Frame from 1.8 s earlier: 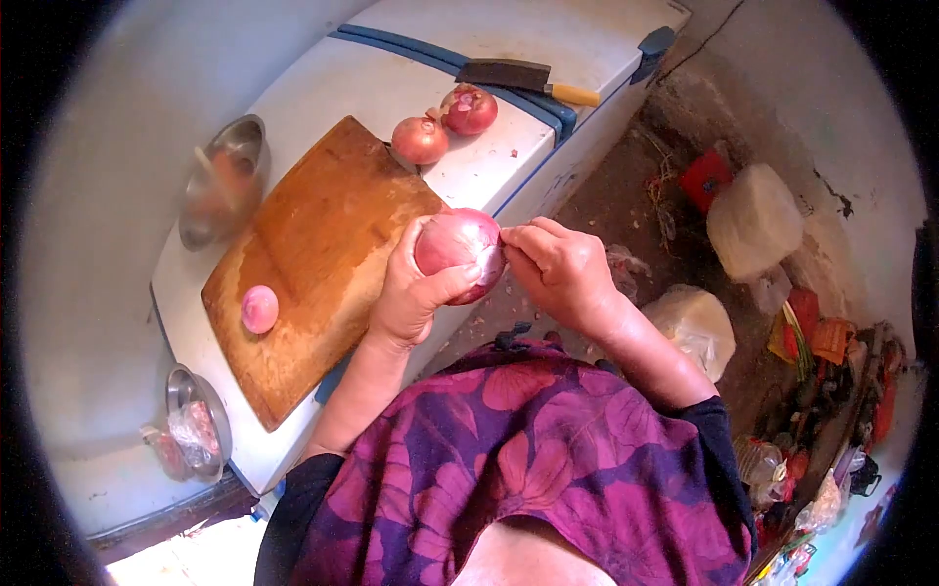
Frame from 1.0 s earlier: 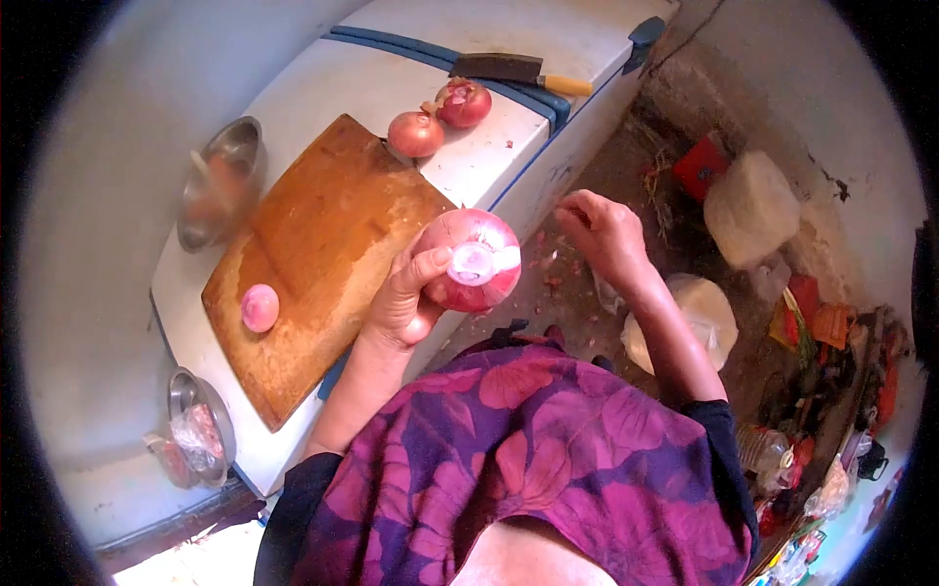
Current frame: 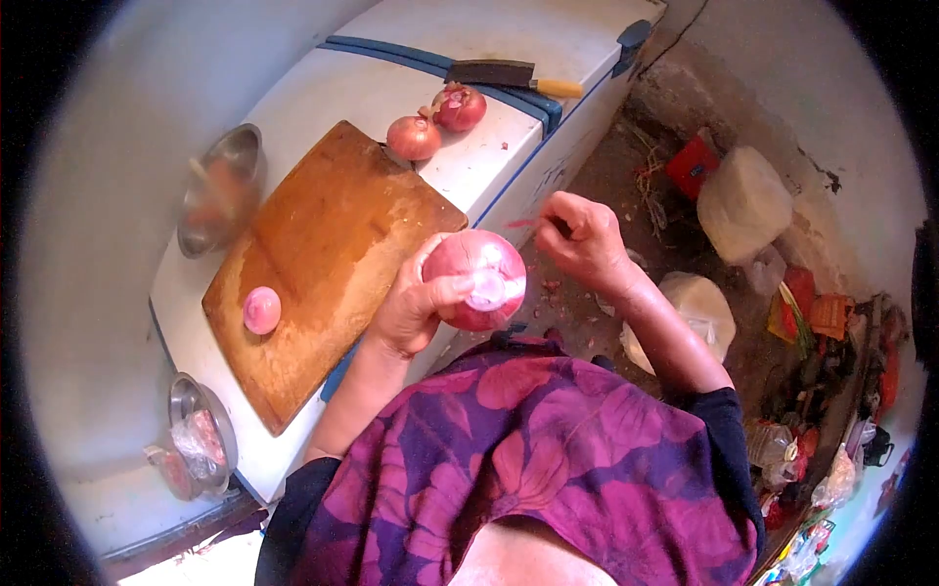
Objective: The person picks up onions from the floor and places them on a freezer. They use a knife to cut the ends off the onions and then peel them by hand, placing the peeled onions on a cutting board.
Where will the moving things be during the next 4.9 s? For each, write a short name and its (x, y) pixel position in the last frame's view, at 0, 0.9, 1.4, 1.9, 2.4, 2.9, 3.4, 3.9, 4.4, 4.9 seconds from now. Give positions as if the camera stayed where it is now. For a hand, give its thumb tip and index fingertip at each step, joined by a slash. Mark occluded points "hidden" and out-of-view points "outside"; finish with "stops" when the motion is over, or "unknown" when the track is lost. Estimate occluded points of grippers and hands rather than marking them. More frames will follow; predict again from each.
large red onion: (474, 278) (472, 268) (473, 257) (469, 246) (470, 263) (477, 268) (462, 253) (462, 253) (456, 250) (455, 246)
left hand: (468, 282)/(475, 241) (490, 280)/(466, 236) (459, 274)/(470, 217) (473, 250)/(461, 215) (485, 264)/(468, 232) (494, 273)/(474, 244) (466, 247)/(454, 222) (482, 255)/(460, 225) (457, 242)/(449, 218) (472, 241)/(449, 217)
right hand: (549, 224)/(547, 219) (515, 257)/(524, 252) (549, 219)/(558, 213) (514, 227)/(509, 208) (519, 252)/(517, 241) (516, 256)/(519, 249) (527, 223)/(519, 216) (510, 250)/(511, 241) (514, 219)/(510, 216) (503, 244)/(508, 237)

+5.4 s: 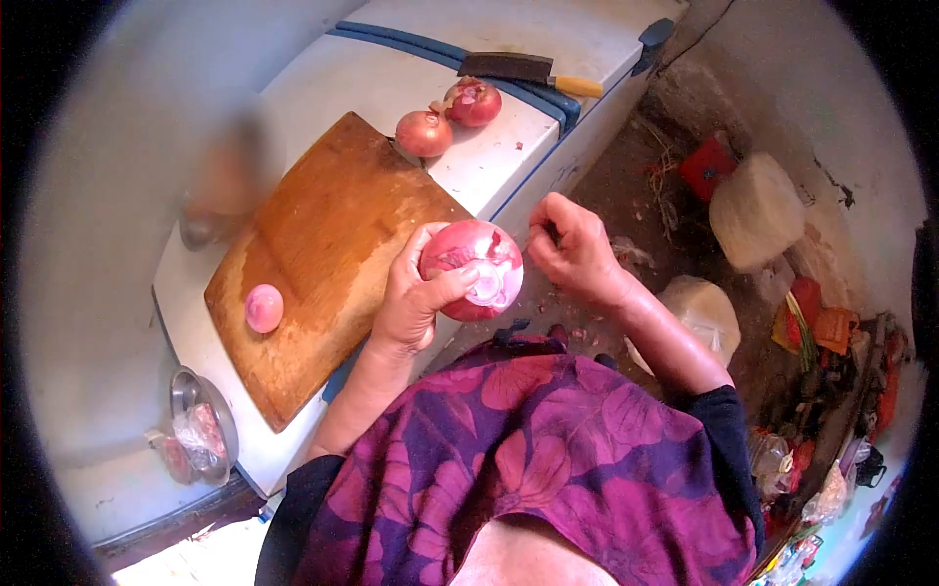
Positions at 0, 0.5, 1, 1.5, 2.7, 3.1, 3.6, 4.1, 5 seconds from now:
large red onion: (472, 270) (470, 258) (469, 269) (473, 255) (467, 274) (467, 271) (474, 260) (472, 262) (522, 241)
left hand: (475, 272)/(463, 231) (486, 262)/(459, 223) (486, 275)/(462, 234) (466, 247)/(453, 220) (489, 290)/(473, 242) (489, 298)/(472, 237) (487, 275)/(468, 225) (505, 285)/(465, 237) (529, 237)/(506, 206)
right hand: (535, 233)/(540, 227) (522, 258)/(522, 248) (523, 250)/(527, 242) (497, 270)/(493, 226) (512, 267)/(519, 267) (514, 246)/(524, 239) (525, 260)/(529, 250) (507, 264)/(522, 263) (587, 248)/(587, 244)

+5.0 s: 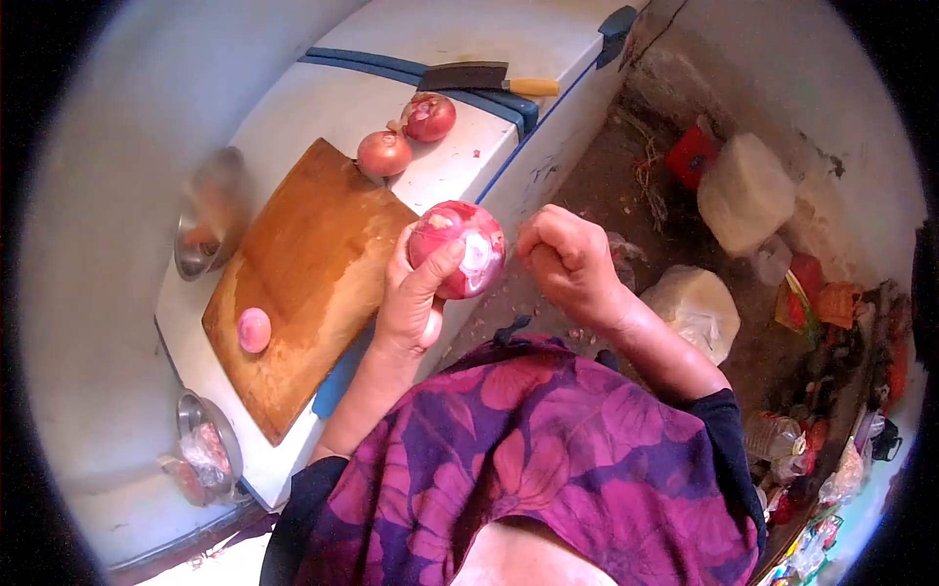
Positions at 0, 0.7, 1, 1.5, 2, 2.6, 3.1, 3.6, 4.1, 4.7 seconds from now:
large red onion: (458, 249) (577, 240) (587, 233) (609, 224) (629, 222) (640, 230) (641, 243) (635, 240) (654, 261) (628, 238)
left hand: (459, 245)/(443, 217) (606, 245)/(561, 213) (600, 232)/(564, 202) (596, 209)/(580, 187) (642, 215)/(608, 191) (662, 232)/(628, 202) (646, 235)/(625, 210) (656, 245)/(620, 214) (670, 274)/(642, 229) (634, 227)/(606, 209)
right hand: (525, 248)/(524, 244) (608, 240)/(618, 240) (621, 227)/(625, 220) (626, 207)/(623, 206) (662, 206)/(661, 199) (655, 225)/(663, 218) (665, 213)/(666, 211) (654, 236)/(663, 233) (657, 205)/(656, 204) (652, 205)/(631, 193)

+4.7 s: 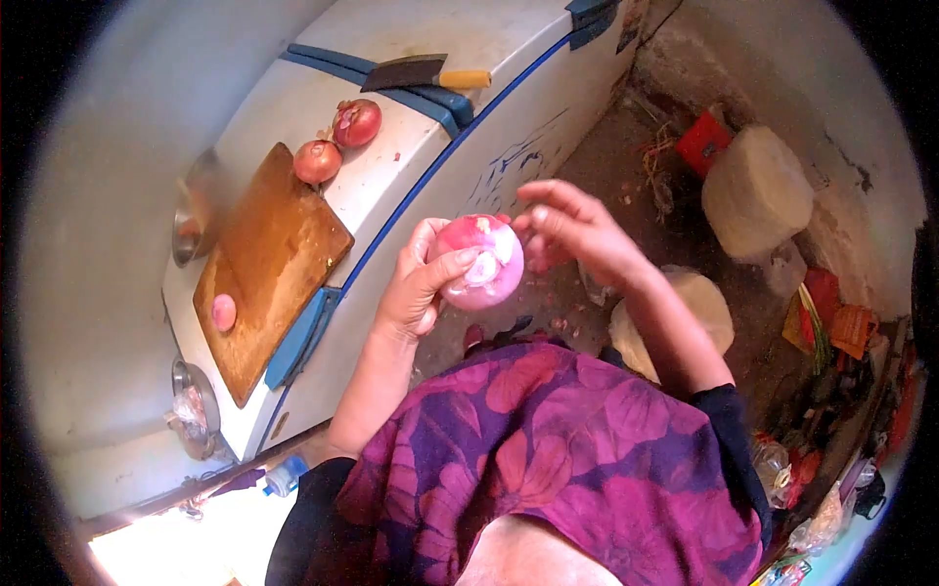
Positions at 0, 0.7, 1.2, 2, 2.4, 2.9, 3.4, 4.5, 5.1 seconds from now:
large red onion: (477, 262) (446, 245) (459, 253) (459, 270) (458, 273) (448, 310) (439, 319) (389, 277) (228, 267)
left hand: (472, 253)/(465, 227) (468, 252)/(444, 213) (478, 260)/(452, 220) (454, 277)/(457, 226) (475, 274)/(460, 227) (471, 300)/(461, 254) (463, 314)/(457, 257) (352, 246)/(429, 233) (239, 250)/(234, 250)
right hand: (532, 218)/(522, 202) (491, 249)/(492, 227) (502, 245)/(511, 239) (567, 200)/(571, 199) (506, 257)/(498, 238) (506, 285)/(509, 279) (492, 266)/(495, 261) (584, 200)/(587, 195) (580, 245)/(584, 243)

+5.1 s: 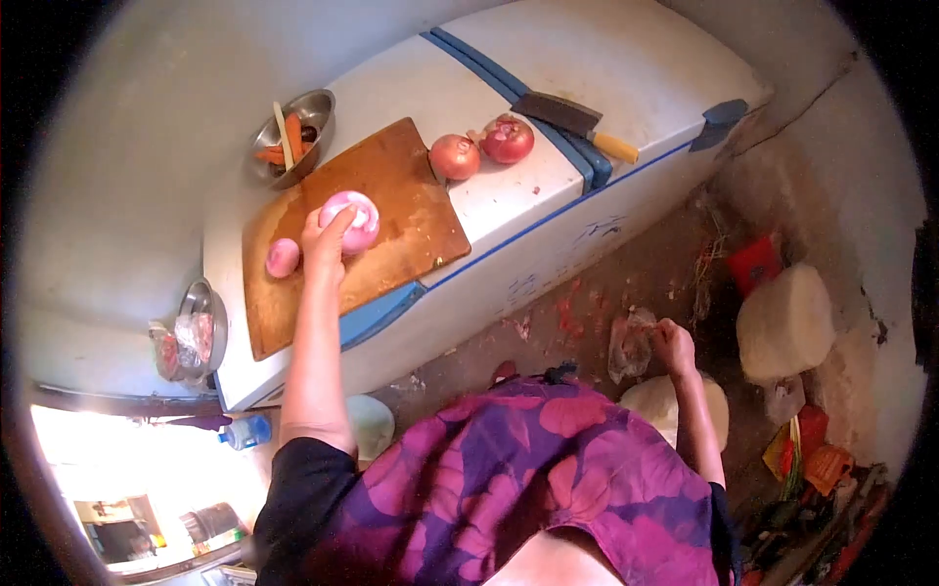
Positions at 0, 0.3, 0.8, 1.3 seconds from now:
large red onion: (349, 221) (333, 222) (304, 228) (304, 228)
left hand: (351, 207)/(340, 202) (342, 217)/(326, 199) (457, 174)/(467, 139) (421, 143)/(460, 156)
right hand: (656, 330)/(657, 330) (630, 326)/(634, 318) (633, 349)/(636, 349) (599, 304)/(599, 302)

